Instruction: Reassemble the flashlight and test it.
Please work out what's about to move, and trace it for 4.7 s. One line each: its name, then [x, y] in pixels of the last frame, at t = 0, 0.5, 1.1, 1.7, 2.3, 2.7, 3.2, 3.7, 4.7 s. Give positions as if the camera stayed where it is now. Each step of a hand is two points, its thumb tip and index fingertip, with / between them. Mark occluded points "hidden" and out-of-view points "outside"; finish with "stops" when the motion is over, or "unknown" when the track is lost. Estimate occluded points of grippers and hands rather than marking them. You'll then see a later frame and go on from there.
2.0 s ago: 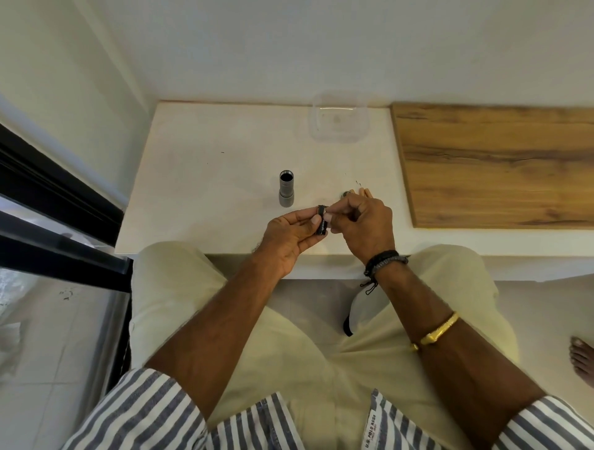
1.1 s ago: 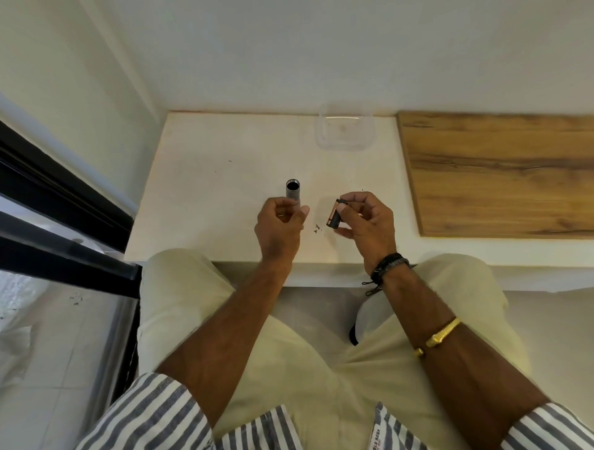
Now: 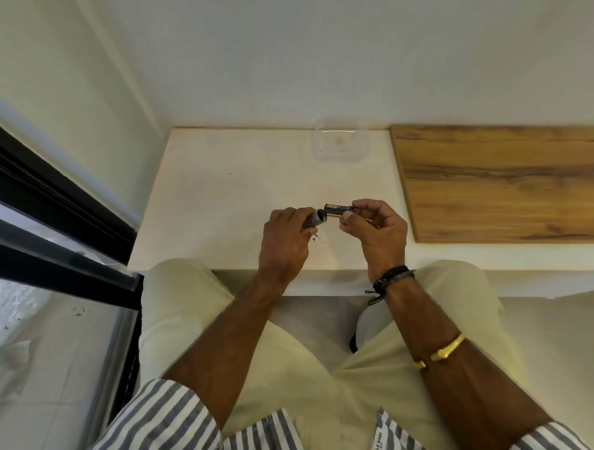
grey metal flashlight: [309, 221] [315, 227] [315, 227] [314, 225] [309, 227] [311, 229] [310, 229] [311, 227] [318, 233]
flashlight tail cap: [348, 211] [348, 211] [351, 213] [347, 210] [331, 223] [328, 226] [327, 227] [327, 224] [336, 232]
left hand: [312, 228]/[310, 213] [319, 235]/[315, 217] [315, 234]/[314, 218] [313, 233]/[312, 217] [305, 236]/[309, 216] [305, 238]/[312, 219] [303, 238]/[312, 220] [306, 235]/[312, 217] [313, 240]/[320, 223]
right hand: [345, 218]/[352, 207] [337, 222]/[341, 218] [355, 215]/[359, 205] [343, 214]/[352, 210] [332, 231]/[327, 214] [328, 232]/[326, 216] [323, 225]/[325, 222] [327, 222]/[326, 215] [341, 212]/[341, 230]

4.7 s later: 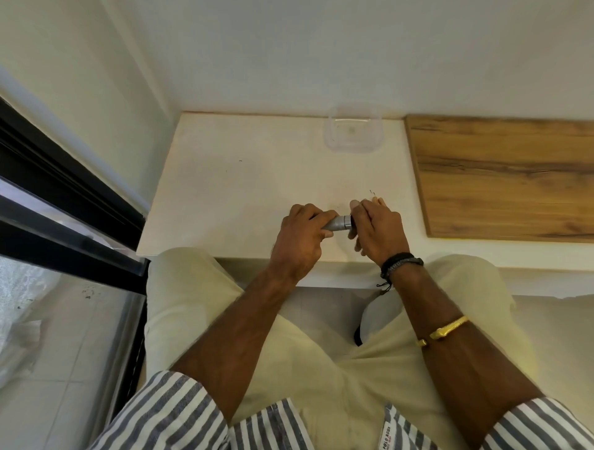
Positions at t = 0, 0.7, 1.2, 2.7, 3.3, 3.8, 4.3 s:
flashlight tail cap: [348, 223] [340, 212] [344, 217] [341, 213] hidden hidden [353, 207]
left hand: [324, 230]/[332, 213] [317, 228]/[322, 208] [320, 227]/[327, 209] [319, 227]/[324, 208] [327, 227]/[331, 217] [330, 226]/[333, 216] [331, 218]/[324, 202]
right hand: [354, 203]/[353, 221] [335, 217]/[338, 203] [342, 204]/[349, 221] [342, 216]/[339, 205] [342, 208]/[352, 224] [350, 202]/[354, 226] [354, 200]/[350, 204]

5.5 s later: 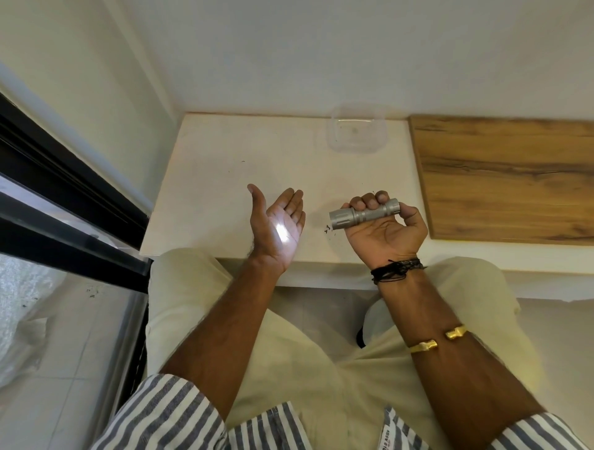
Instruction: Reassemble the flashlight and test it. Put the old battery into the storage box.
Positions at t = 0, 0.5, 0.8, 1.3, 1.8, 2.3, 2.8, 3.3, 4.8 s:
grey metal flashlight: [363, 214] [364, 215] [364, 215] [367, 200] [372, 196] [375, 188] [378, 208] [372, 213] [304, 145]
flashlight tail cap: [394, 207] [395, 207] [395, 208] [376, 193] [399, 186] [406, 190] [407, 199] [402, 207] [311, 133]
left hand: [259, 185]/[296, 191] [261, 187]/[297, 192] [264, 186]/[300, 192] [252, 188]/[287, 193] [246, 189]/[280, 193] [248, 190]/[283, 192] [263, 189]/[302, 199] [265, 191]/[302, 198] [304, 164]/[300, 150]
right hand: [393, 204]/[380, 200] [394, 205]/[382, 203] [396, 204]/[383, 202] [357, 203]/[360, 191] [373, 187]/[382, 179] [385, 182]/[389, 174] [410, 191]/[392, 182] [398, 204]/[389, 199] [304, 150]/[311, 137]

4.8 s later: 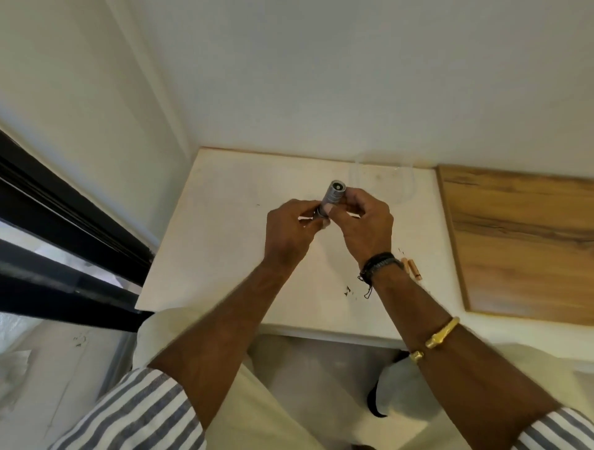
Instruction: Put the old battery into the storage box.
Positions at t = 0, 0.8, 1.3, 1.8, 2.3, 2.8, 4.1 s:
grey metal flashlight: [328, 200] [315, 151] [317, 142] stops
flashlight tail cap: [337, 188] [318, 139] [319, 129] stops
single copper-colored battery: [406, 266] [406, 266] [406, 266] [406, 266] [406, 266] [403, 273] [385, 173]
pair of copper-colored batteries: [413, 269] [413, 269] [413, 269] [413, 269] [413, 269] [412, 267] [388, 173]
left hand: [327, 219]/[323, 203] [311, 164]/[316, 156] [313, 153]/[317, 146] [318, 157]/[311, 150] [384, 233]/[382, 221] [389, 265]/[395, 262] [371, 174]/[373, 172]
right hand: [329, 206]/[336, 191] [314, 154]/[318, 142] [316, 145]/[322, 133] [339, 150]/[346, 142] [409, 212]/[413, 206] [406, 256]/[417, 258] [386, 171]/[390, 171]

